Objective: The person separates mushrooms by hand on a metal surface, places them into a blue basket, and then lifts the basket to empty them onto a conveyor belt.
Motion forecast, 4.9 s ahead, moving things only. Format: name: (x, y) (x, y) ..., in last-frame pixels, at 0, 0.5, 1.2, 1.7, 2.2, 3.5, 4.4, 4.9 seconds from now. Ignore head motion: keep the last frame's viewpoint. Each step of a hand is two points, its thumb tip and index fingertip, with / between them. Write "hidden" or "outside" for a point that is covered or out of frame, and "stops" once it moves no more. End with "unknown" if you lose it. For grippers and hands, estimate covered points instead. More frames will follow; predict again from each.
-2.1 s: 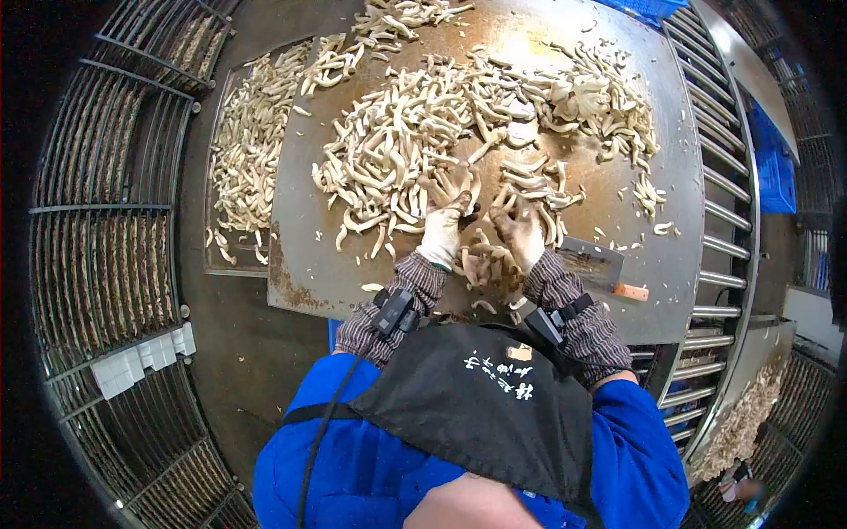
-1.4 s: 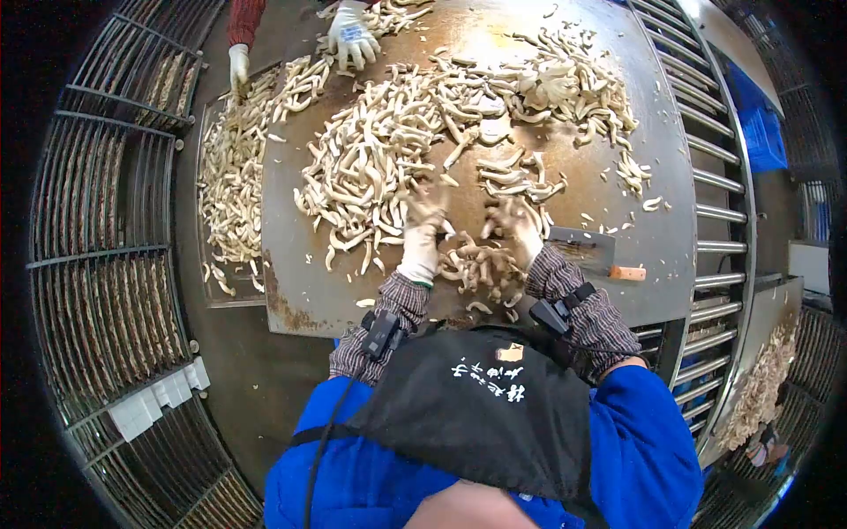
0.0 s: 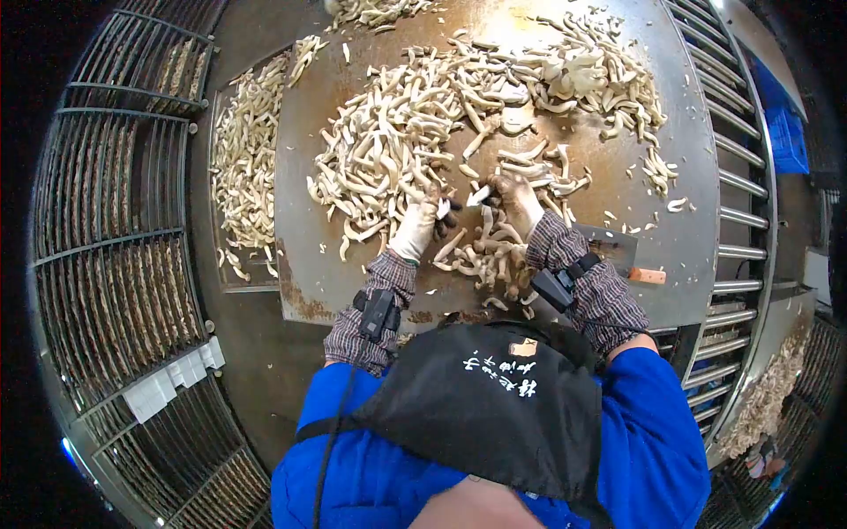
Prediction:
small mushroom cluster: (431, 201) (447, 203) (456, 235) hidden hidden hidden hidden hidden
medium mushroom cluster: (492, 257) (492, 257) (491, 278) (489, 293) (489, 293) (488, 293) (463, 200) (482, 204)
left hand: (444, 191)/(456, 204) (463, 208)/(460, 216) (472, 247)/(473, 230) (456, 200)/(459, 194) (421, 216)/(414, 207) (471, 301)/(470, 300) (452, 203)/(461, 195) (489, 229)/(488, 208)
right hand: (477, 180)/(470, 180) (481, 178)/(470, 177) (500, 243)/(492, 225) (487, 199)/(487, 198) (481, 216)/(473, 195) (512, 289)/(511, 281) (494, 208)/(497, 197) (506, 229)/(520, 211)

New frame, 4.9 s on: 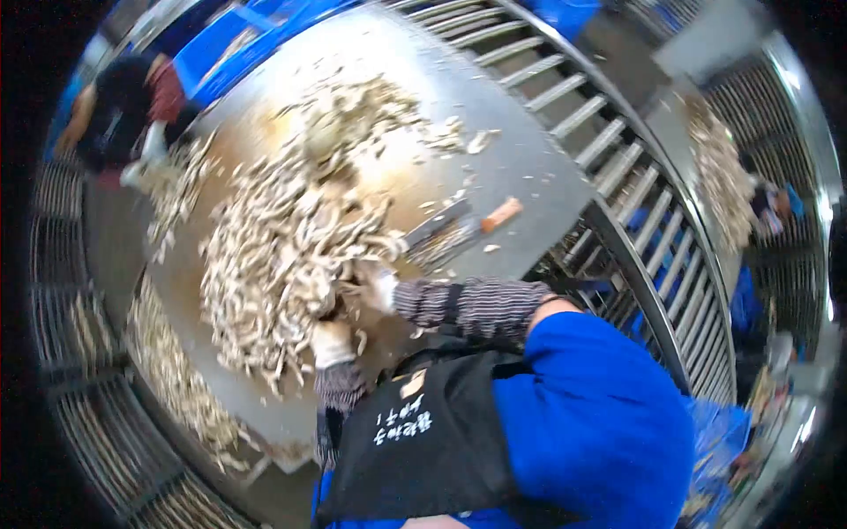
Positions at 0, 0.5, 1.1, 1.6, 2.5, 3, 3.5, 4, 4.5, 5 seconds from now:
medium mushroom cluster: (315, 288) (327, 288) (319, 299) (309, 298) (298, 294) (291, 296) (289, 298) (280, 310) (268, 311) (297, 294)
left hand: (336, 300)/(326, 287) (333, 297)/(327, 287) (307, 309)/(314, 295) (307, 309)/(310, 294) (308, 297)/(302, 293) (308, 297)/(300, 287) (303, 298)/(308, 296) (296, 305)/(297, 296) (290, 302)/(285, 295) (313, 299)/(305, 281)
right hand: (349, 290)/(347, 269) (357, 292)/(351, 277) (336, 305)/(330, 291) (340, 301)/(331, 283) (328, 285)/(325, 276) (318, 287)/(316, 275) (313, 285)/(313, 277) (322, 303)/(305, 291) (315, 271)/(314, 268) (314, 281)/(313, 279)

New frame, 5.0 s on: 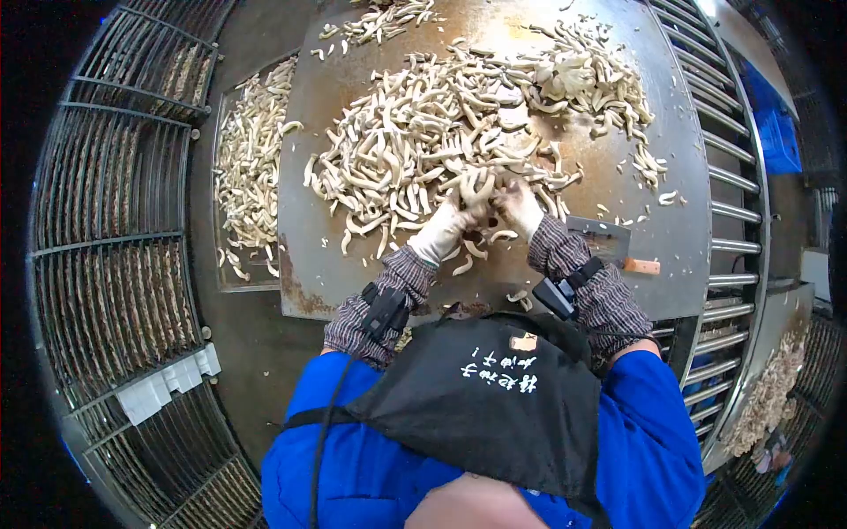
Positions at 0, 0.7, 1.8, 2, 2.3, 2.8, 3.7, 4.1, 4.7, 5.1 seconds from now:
medium mushroom cluster: (472, 186) (478, 197) (429, 185) (451, 183) (454, 181) (425, 182) hidden hidden hidden hidden
handful of mushroom scraps: hidden hidden hidden hidden hidden hidden (470, 231) (455, 238) (344, 336) (340, 353)
left hand: (485, 204)/(484, 181) (465, 189)/(481, 186) (446, 190)/(449, 178) (463, 184)/(461, 176) (461, 183)/(471, 192) (445, 187)/(433, 177) (474, 228)/(476, 214) (443, 231)/(444, 223) (325, 333)/(330, 325) (316, 366)/(322, 355)
right hand: (489, 188)/(489, 185) (486, 199)/(484, 198) (493, 181)/(485, 191) (486, 183)/(481, 188) (484, 187)/(474, 182) (504, 142)/(496, 142) (476, 226)/(469, 217) (463, 246)/(465, 228) (438, 217)/(430, 195) (354, 320)/(342, 315)

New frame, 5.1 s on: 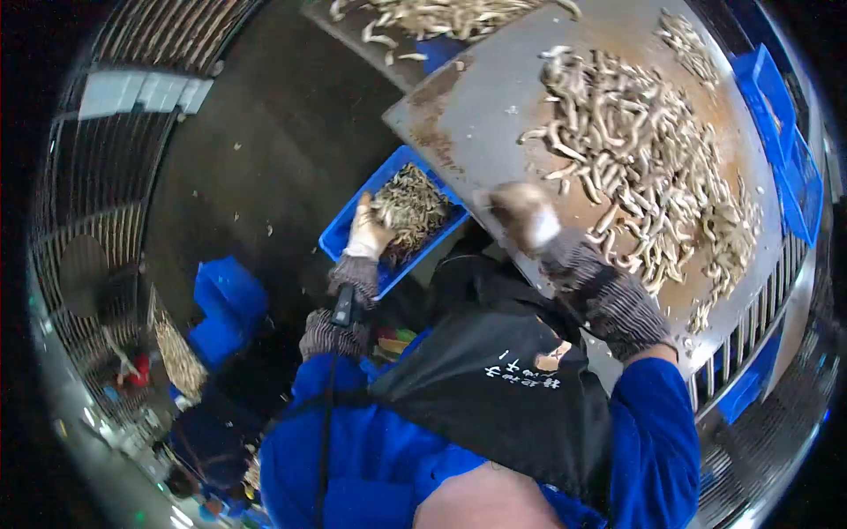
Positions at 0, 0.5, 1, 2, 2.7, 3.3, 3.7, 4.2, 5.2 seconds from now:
small clump of mushroom stems: hidden hidden hidden (694, 251) (667, 229) (605, 121) hidden hidden hidden
left hand: (366, 198)/(380, 193) (543, 269)/(559, 239) (708, 216)/(720, 198) (690, 258)/(691, 248) (659, 235)/(663, 235) (618, 130)/(620, 120) (640, 147)/(632, 140) (670, 208)/(668, 193) (655, 255)/(674, 255)
right hand: (504, 212)/(496, 196) (659, 280)/(668, 273) (678, 264)/(688, 252) (699, 268)/(711, 261) (656, 266)/(669, 250) (635, 260)/(641, 235) (670, 219)/(678, 206) (664, 227)/(668, 216) (703, 245)/(716, 238)

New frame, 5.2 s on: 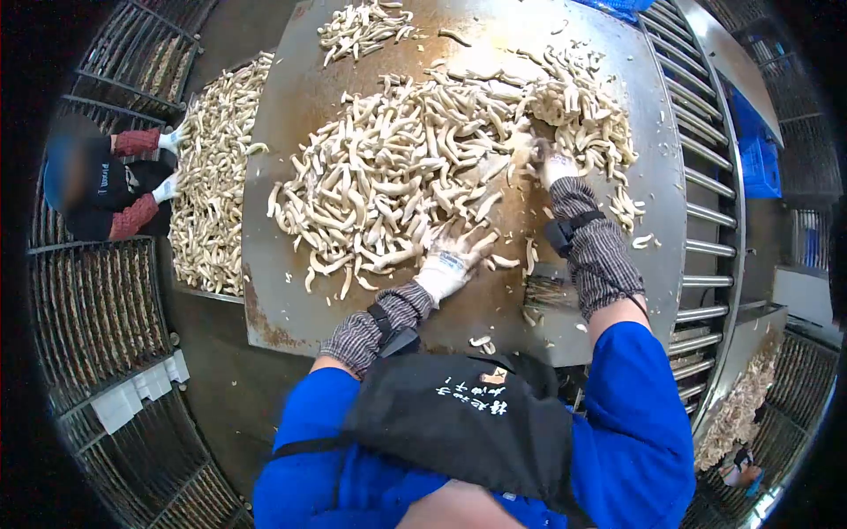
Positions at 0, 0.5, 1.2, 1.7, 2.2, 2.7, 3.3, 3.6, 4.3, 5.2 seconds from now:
large mushroom cluster: (566, 102) (566, 102) (566, 102) (566, 102) (556, 97) (534, 156) (513, 224) (526, 227) (509, 218) (470, 233)
left hand: (470, 256)/(487, 234) (450, 160)/(447, 125) (470, 93)/(460, 85) (478, 98)/(476, 84) (501, 131)/(504, 120) (355, 397)/(348, 392) (506, 267)/(493, 226) (525, 251)/(513, 217) (507, 246)/(506, 218) (472, 240)/(488, 239)
right hand: (538, 164)/(544, 139) (544, 168)/(553, 149) (495, 182)/(499, 170) (511, 123)/(517, 107) (552, 90)/(560, 83) (546, 177)/(542, 160) (510, 249)/(508, 234) (543, 257)/(559, 241) (535, 247)/(535, 230) (498, 281)/(491, 265)

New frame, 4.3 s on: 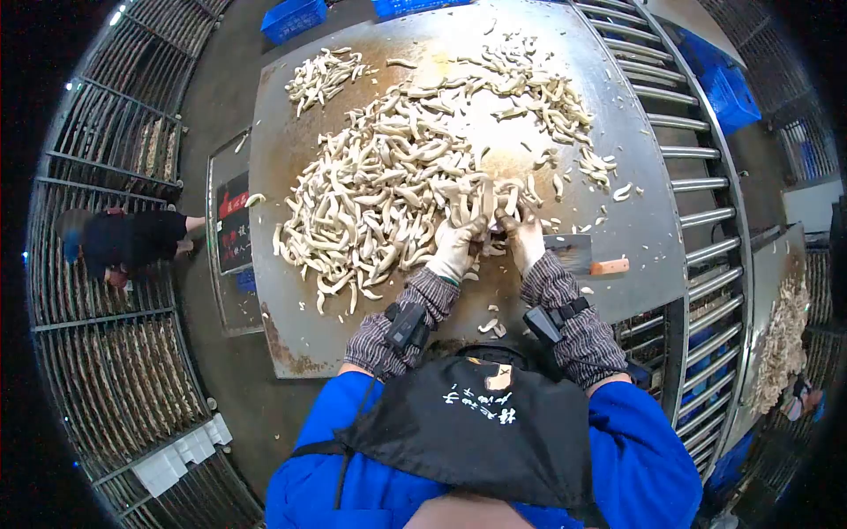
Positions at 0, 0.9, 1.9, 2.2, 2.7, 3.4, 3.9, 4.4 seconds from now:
large mushroom cluster: (484, 204) (449, 224) (405, 228) (377, 238) (373, 238) (403, 232) (390, 229) (395, 228)
left hand: (482, 223)/(477, 201) (447, 224)/(461, 220) (411, 241)/(416, 235) (386, 242)/(377, 225) (377, 243)/(365, 227) (416, 243)/(414, 225) (408, 228)/(404, 213) (404, 228)/(409, 224)
right hand: (506, 215)/(503, 202) (477, 251)/(467, 239) (427, 231)/(426, 240) (418, 227)/(422, 216) (507, 168)/(517, 154) (442, 224)/(442, 202) (441, 227)/(442, 230) (454, 211)/(453, 205)

